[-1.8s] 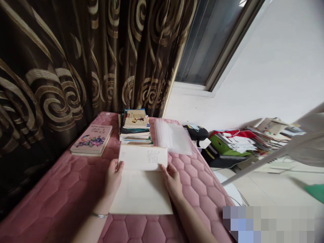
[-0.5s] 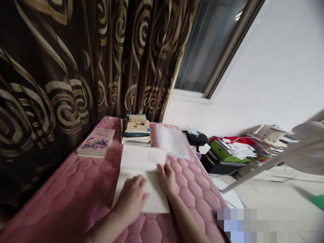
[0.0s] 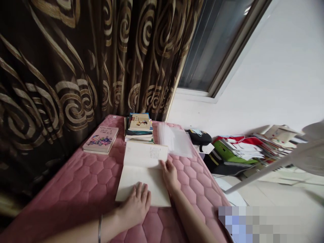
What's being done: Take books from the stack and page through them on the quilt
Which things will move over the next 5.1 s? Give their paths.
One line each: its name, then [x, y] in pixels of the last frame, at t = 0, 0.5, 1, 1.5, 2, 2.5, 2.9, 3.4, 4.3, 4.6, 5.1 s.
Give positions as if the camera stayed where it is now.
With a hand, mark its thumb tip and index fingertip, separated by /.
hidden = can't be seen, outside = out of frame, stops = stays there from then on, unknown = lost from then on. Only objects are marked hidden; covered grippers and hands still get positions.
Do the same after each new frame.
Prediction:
cream paperback book: [144, 173] [144, 188] [144, 186] [144, 185] [145, 189] stops
left hand: [147, 202]/[150, 191] [146, 231]/[151, 217] [126, 165]/[122, 162] [127, 167]/[125, 161] [131, 169]/[137, 167] [141, 173]/[142, 165] [141, 169]/[139, 161] [140, 168]/[138, 158] [144, 165]/[146, 156] [141, 165]/[141, 157] [136, 165]/[138, 157]
right hand: [162, 160]/[161, 164] [161, 168]/[167, 178] [163, 168]/[167, 177] [163, 167]/[164, 174] [160, 169]/[159, 165] [148, 179]/[148, 169] [150, 178]/[152, 169] [145, 173]/[149, 165] [151, 166]/[156, 159] [152, 166]/[156, 159] [140, 164]/[142, 157]

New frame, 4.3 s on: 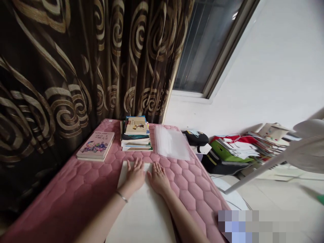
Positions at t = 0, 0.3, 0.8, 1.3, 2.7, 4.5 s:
left hand: [141, 171]/[143, 161] [138, 171]/[138, 162] [133, 172]/[135, 163] [131, 171]/[132, 161] [121, 180]/[123, 175] [119, 182]/[123, 176]
right hand: [148, 172]/[154, 164] [149, 172]/[154, 163] [137, 170]/[139, 163] [148, 171]/[152, 163] [140, 169]/[147, 163] unknown

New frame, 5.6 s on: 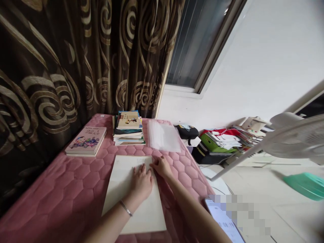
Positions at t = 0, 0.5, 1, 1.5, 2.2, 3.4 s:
left hand: [151, 176]/[151, 170] [150, 177]/[150, 171] [150, 177]/[150, 171] [150, 176]/[150, 172] [126, 166]/[129, 157] [129, 163]/[129, 156]
right hand: [153, 163]/[155, 163] [152, 166]/[155, 164] [151, 161]/[155, 160] [151, 156]/[154, 157] [131, 165]/[130, 158] [122, 237]/[115, 229]

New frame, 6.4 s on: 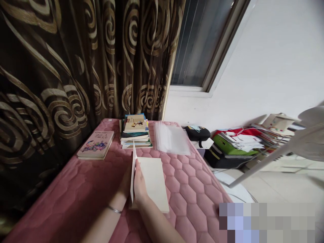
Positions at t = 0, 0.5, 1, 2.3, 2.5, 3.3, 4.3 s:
cream paperback book: hidden hidden [150, 183] [141, 178] stops

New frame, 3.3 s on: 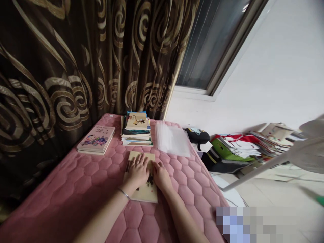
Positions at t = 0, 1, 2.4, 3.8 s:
left hand: [148, 167]/[149, 158] [140, 187]/[144, 175] [125, 181]/[130, 176] [136, 163]/[138, 154]
right hand: [155, 166]/[151, 161] [151, 167]/[149, 159] [156, 182]/[150, 171] [141, 169]/[138, 159]

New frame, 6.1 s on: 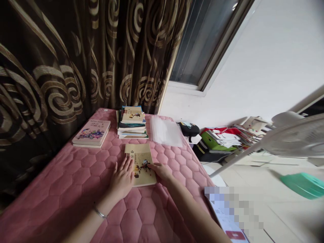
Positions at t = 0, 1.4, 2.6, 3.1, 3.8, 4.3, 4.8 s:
clear plastic book cover: hidden hidden hidden [141, 163] [137, 140] stops

